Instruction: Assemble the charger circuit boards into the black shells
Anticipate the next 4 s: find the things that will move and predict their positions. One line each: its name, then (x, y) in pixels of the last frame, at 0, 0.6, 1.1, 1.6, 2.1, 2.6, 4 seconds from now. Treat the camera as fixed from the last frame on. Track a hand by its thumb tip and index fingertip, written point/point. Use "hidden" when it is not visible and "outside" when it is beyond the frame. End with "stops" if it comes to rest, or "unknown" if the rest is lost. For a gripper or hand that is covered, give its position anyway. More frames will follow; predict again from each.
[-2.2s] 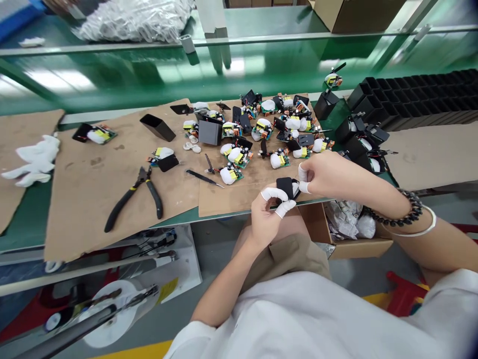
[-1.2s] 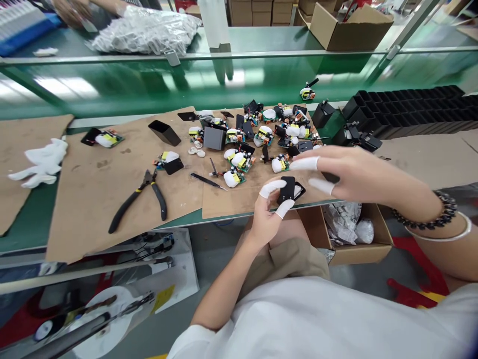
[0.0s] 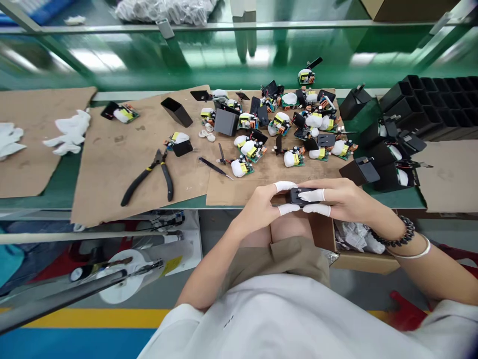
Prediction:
black charger shell with circuit board: (297, 196) (302, 195) (306, 184) (300, 202) (304, 222) (317, 243) (289, 218)
left hand: (299, 207)/(299, 189) (287, 201)/(287, 179) (275, 197)/(275, 178) (321, 222)/(297, 178) (320, 242)/(294, 197) (321, 266)/(299, 215) (272, 206)/(307, 213)
right hand: (306, 208)/(295, 200) (306, 204)/(302, 199) (305, 193)/(303, 183) (308, 197)/(303, 195) (334, 230)/(331, 192) (329, 201)/(315, 180) (353, 244)/(362, 216)

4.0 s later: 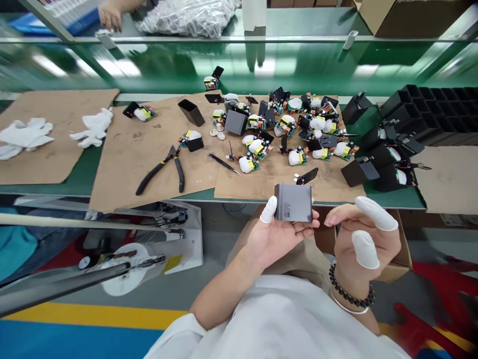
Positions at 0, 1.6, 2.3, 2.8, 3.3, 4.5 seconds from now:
black charger shell with circuit board: (294, 202) (297, 132) (294, 65) (274, 56) (146, 86) (146, 86)
circuit board with black plug cap: (211, 82) (211, 82) (201, 79) (195, 78) (262, 161) (333, 181)
right hand: (353, 227)/(361, 200) (311, 130)/(296, 138) (290, 77)/(314, 41) (277, 40)/outside (255, 185)/(292, 157) (325, 190)/(337, 173)

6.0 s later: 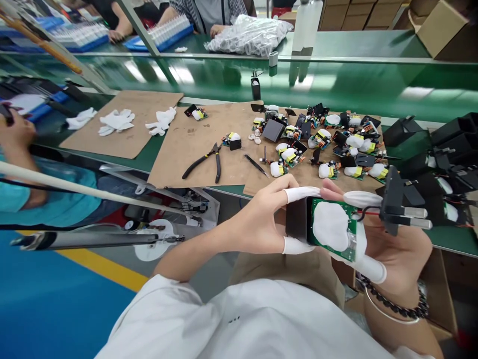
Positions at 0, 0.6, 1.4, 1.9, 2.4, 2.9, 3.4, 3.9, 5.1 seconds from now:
circuit board with black plug cap: (334, 227) (333, 231) (329, 230) (326, 237) (325, 234) (328, 214) (336, 201) (332, 198) hidden
black charger shell: (299, 220) (300, 225) (300, 225) (298, 228) (298, 227) (324, 217) (329, 204) stops
left hand: (318, 249)/(333, 200) (320, 252)/(335, 208) (322, 257)/(338, 207) (315, 252)/(342, 206) (315, 253)/(334, 205) (330, 243)/(335, 204) (337, 216)/(334, 188) (320, 215)/(327, 186) (322, 195)/(329, 182)
right hand: (326, 248)/(359, 200) (329, 254)/(358, 207) (327, 254)/(357, 209) (321, 263)/(332, 215) (324, 249)/(324, 207) (350, 215)/(365, 185) (348, 207)/(346, 200) (326, 208)/(330, 194) (328, 209)/(328, 196)

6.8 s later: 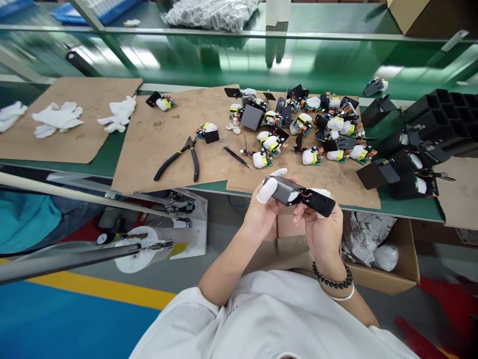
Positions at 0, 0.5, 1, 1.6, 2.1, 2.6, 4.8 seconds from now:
circuit board with black plug cap: (297, 196) (288, 196) (299, 183) hidden hidden hidden hidden
black charger shell: (282, 190) (278, 192) (283, 183) (302, 44) (287, 52) stops
circuit board with black plug cap: (376, 87) (376, 87) (376, 87) (329, 86) (318, 86) (314, 79) (324, 170)
left hand: (277, 176)/(285, 172) (271, 173)/(282, 173) (281, 183)/(279, 170) (282, 191)/(288, 178) (282, 193)/(292, 181) (287, 194)/(297, 183) (295, 190)/(301, 185)
right hand: (309, 191)/(304, 199) (295, 205)/(299, 189) (291, 205)/(323, 168) (301, 72)/(311, 33) (315, 79)/(322, 75) (300, 72)/(307, 71) (331, 64)/outside

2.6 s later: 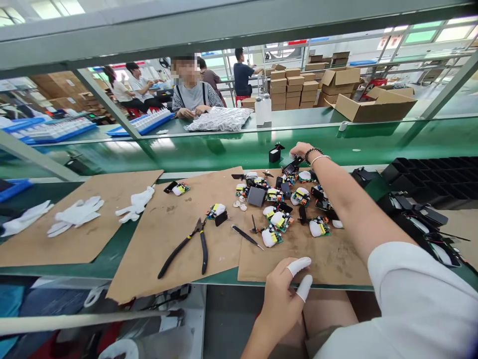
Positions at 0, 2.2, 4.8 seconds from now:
circuit board with black plug cap: (297, 158) (332, 240) (332, 240)
row of black shells: hidden (316, 159) (182, 196)
left hand: (304, 277)/(311, 262) (311, 271)/(315, 263) (310, 274)/(310, 260)
right hand: (286, 155)/(291, 154) (311, 161)/(316, 106) unknown

